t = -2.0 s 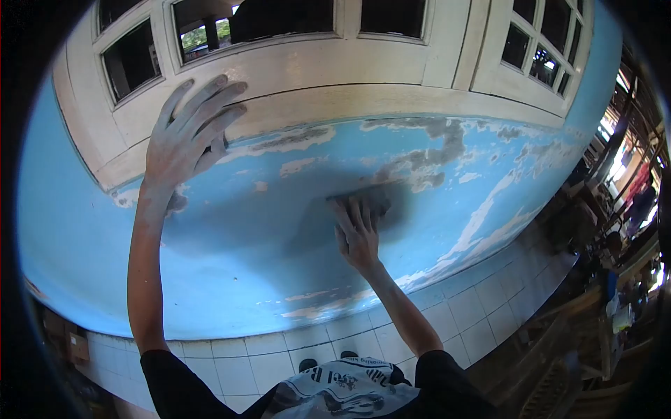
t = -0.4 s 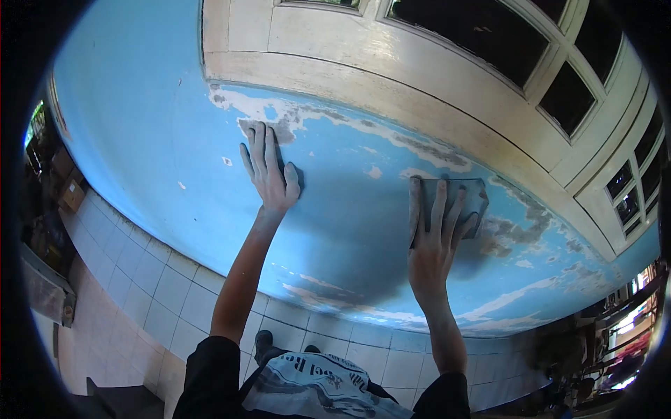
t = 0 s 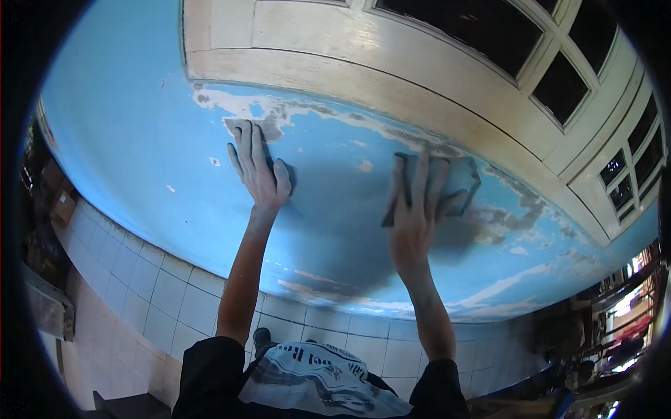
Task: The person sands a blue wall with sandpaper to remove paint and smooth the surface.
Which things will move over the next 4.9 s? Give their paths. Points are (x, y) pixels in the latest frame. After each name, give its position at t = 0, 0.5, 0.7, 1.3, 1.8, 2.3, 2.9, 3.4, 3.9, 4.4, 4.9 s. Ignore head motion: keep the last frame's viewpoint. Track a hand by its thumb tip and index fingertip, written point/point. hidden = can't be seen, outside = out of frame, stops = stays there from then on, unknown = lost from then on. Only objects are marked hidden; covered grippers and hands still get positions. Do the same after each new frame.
folded gray sandpaper sheet: (433, 185) (442, 197) (438, 196) (434, 198) (431, 198) (433, 200) (430, 194) (432, 188) (437, 182) (443, 193) (450, 211)
right hand: (405, 199)/(402, 167) (405, 196)/(408, 168) (403, 195)/(406, 166) (401, 195)/(403, 166) (403, 194)/(404, 163) (402, 193)/(407, 165) (400, 192)/(400, 165) (401, 191)/(400, 166) (405, 193)/(398, 170) (406, 195)/(400, 172) (420, 222)/(415, 199)

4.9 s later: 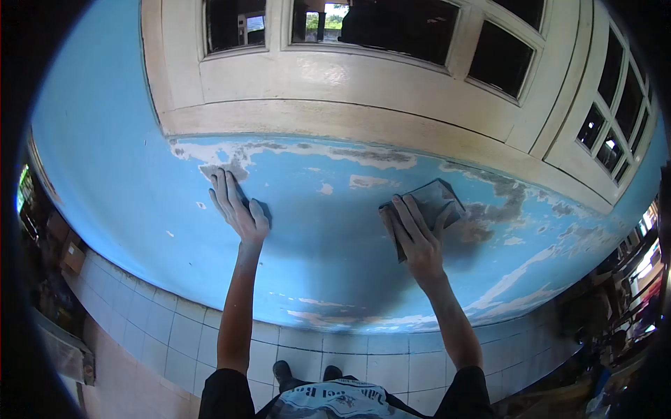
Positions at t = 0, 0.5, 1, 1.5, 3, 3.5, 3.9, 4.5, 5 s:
folded gray sandpaper sheet: (421, 216) (417, 213) (389, 190) (401, 203) (346, 183) (349, 187) (272, 176) (244, 178) (204, 168)
left hand: (251, 199)/(226, 173) (253, 199)/(225, 173) (252, 199)/(225, 173) (251, 198)/(226, 173) (253, 200)/(229, 174) (183, 189)/(168, 164) (179, 182)/(168, 156) (179, 184)/(172, 157) (140, 157)/(131, 131)
right hand: (394, 232)/(384, 211) (380, 229)/(376, 210) (357, 213)/(348, 193) (365, 218)/(357, 200) (306, 217)/(306, 186) (317, 215)/(305, 192) (255, 206)/(240, 185) (231, 200)/(224, 177) (197, 201)/(180, 177)

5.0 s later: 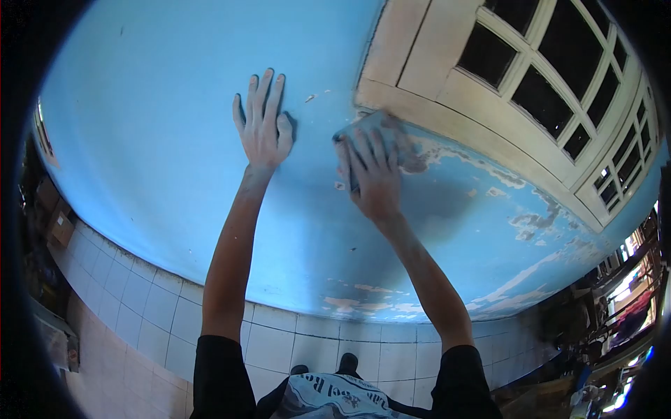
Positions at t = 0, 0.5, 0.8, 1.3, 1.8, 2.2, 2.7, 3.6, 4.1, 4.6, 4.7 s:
folded gray sandpaper sheet: (370, 149) (323, 195) (321, 176) (400, 147) (374, 174) (449, 187) (496, 207) (439, 177) (501, 214) (517, 201) (526, 196)
left hand: (281, 112)/(280, 75) (282, 114)/(281, 78) (282, 114)/(281, 78) (282, 113)/(280, 77) (281, 114)/(281, 76) (282, 111)/(284, 74) (281, 113)/(293, 82) (357, 110)/(360, 111) (376, 122)/(366, 114) (431, 167)/(426, 138) (430, 166)/(422, 135)
right hand: (341, 181)/(336, 151) (327, 201)/(311, 184) (326, 187)/(309, 167) (370, 171)/(366, 145) (381, 185)/(376, 166) (438, 205)/(443, 185) (465, 215)/(479, 195) (430, 203)/(439, 174) (483, 222)/(500, 208) (500, 207)/(510, 192) (504, 201)/(514, 187)

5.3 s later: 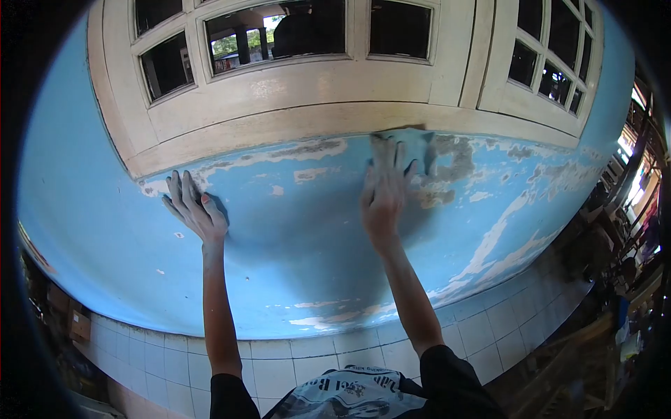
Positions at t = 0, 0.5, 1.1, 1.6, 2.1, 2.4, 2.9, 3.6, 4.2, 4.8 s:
folded gray sandpaper sheet: (401, 155) (356, 184) (333, 171) (366, 167) (376, 189) (395, 181) (466, 176) (483, 168) (485, 183) (472, 188)
left hand: (202, 195)/(183, 172) (204, 197)/(184, 173) (206, 196)/(186, 173) (208, 196)/(187, 174) (210, 197)/(188, 173) (210, 197)/(188, 173) (213, 197)/(186, 173) (326, 176)/(297, 148) (329, 177)/(301, 146) (331, 178)/(303, 147)
right hand: (361, 175)/(363, 152) (340, 198)/(339, 175) (322, 189)/(318, 167) (344, 196)/(344, 178) (362, 203)/(362, 181) (391, 196)/(398, 174) (438, 189)/(446, 170) (471, 177)/(477, 160) (468, 196)/(474, 180) (455, 208)/(462, 182)

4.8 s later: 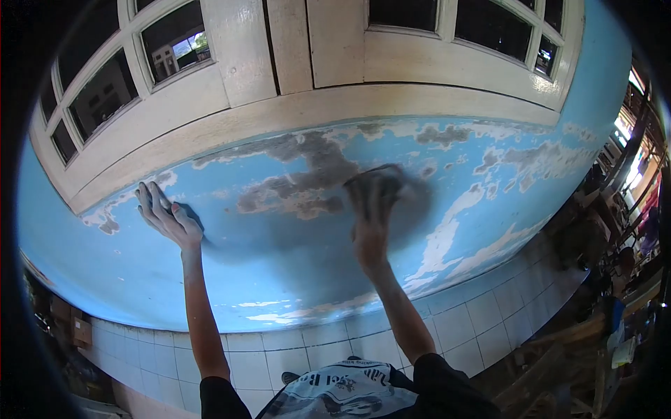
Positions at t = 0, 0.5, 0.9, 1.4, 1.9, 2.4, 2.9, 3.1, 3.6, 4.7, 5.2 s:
folded gray sandpaper sheet: (376, 189) (355, 205) (378, 195) (345, 207) (372, 207) (341, 204) (338, 207) (380, 210) (360, 193) (331, 211) (359, 210)
left hand: (173, 207)/(150, 182) (174, 207)/(150, 183) (174, 206)/(152, 183) (175, 219)/(162, 191) (180, 214)/(170, 189) (181, 215)/(171, 191) (187, 215)/(171, 190) (188, 214)/(172, 190) unknown
right hand: (357, 214)/(355, 184) (352, 227)/(340, 198) (350, 225)/(347, 193) (339, 232)/(334, 200) (345, 230)/(342, 198) (335, 231)/(330, 200) (324, 231)/(315, 200) (352, 221)/(355, 196) (323, 206)/(347, 182) (311, 211)/(325, 189) (327, 211)/(340, 189)

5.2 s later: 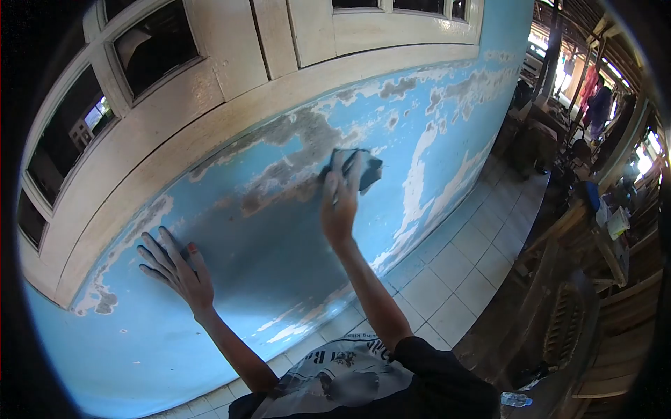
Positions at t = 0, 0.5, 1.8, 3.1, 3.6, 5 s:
folded gray sandpaper sheet: (351, 171) (309, 197) (301, 210) (357, 157) (362, 142) (385, 128)
left hand: (188, 245)/(158, 228) (196, 249)/(170, 229) (324, 196)/(293, 191) (384, 147)/(369, 133) (383, 136)/(361, 126) (394, 124)/(383, 105)
right hand: (324, 183)/(327, 159) (295, 220)/(291, 195) (425, 159)/(417, 137) (424, 105)/(411, 99) (433, 98)/(426, 94) (443, 80)/(439, 72)

